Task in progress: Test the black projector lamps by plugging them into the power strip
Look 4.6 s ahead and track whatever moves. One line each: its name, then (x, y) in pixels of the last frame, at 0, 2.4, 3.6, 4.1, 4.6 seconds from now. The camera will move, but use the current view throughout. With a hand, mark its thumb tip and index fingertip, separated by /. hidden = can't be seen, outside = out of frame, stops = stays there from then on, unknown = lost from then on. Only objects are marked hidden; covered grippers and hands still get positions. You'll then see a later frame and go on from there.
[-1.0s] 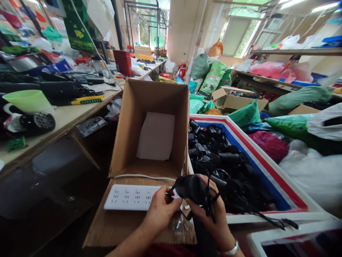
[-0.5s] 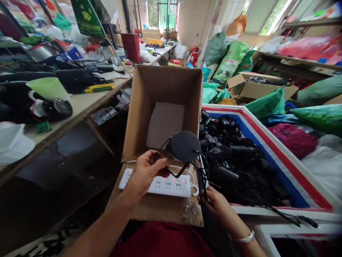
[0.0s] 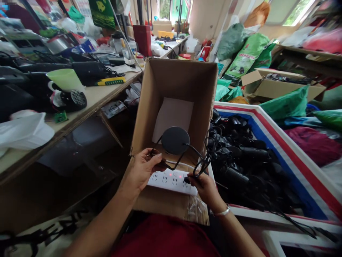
black projector lamp: (175, 142) (171, 153) (170, 153) (172, 154) (177, 157)
left hand: (164, 154)/(158, 153) (161, 159)/(158, 155) (159, 158)/(156, 155) (159, 160)/(157, 155) (164, 162)/(160, 160)
right hand: (189, 177)/(188, 178) (187, 185)/(182, 181) (183, 182)/(181, 179) unknown

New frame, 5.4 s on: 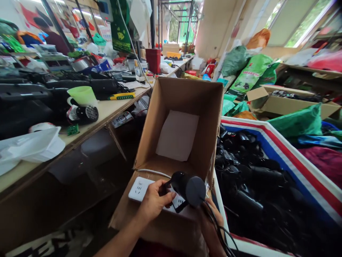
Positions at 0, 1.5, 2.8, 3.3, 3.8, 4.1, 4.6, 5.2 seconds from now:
black projector lamp: (188, 188) (222, 223) (215, 224) (222, 217) (216, 203) (222, 215) (240, 231) (252, 240)
left hand: (176, 192)/(172, 189) (221, 231)/(209, 194) (207, 236)/(205, 190) (227, 251)/(227, 242) (218, 212)/(224, 212) (214, 212)/(227, 222) (231, 234)/(242, 237) (240, 233)/outside
right hand: (196, 206)/(194, 205) (234, 226)/(214, 235) (216, 252)/(228, 213) (238, 253)/(224, 218) outside (258, 231)/(259, 232) (273, 234)/(268, 235) outside

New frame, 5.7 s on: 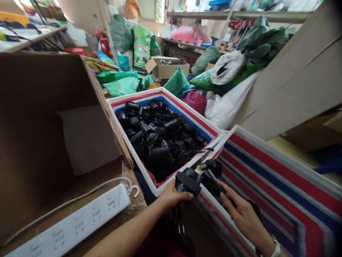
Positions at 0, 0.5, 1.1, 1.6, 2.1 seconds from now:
black projector lamp: (188, 183) (199, 185) (201, 185) (194, 181) (185, 187)
small yellow-tipped mallet: (215, 181) (232, 192) (272, 179) (240, 188) (231, 190)
left hand: (193, 196)/(187, 182) (203, 197)/(193, 184) (205, 198)/(193, 186) (199, 190)/(192, 182) (177, 184)/(192, 195)
right hand: (221, 193)/(216, 182) (231, 196)/(228, 186) (255, 185)/(259, 170) (239, 193)/(236, 181) (229, 196)/(226, 184)

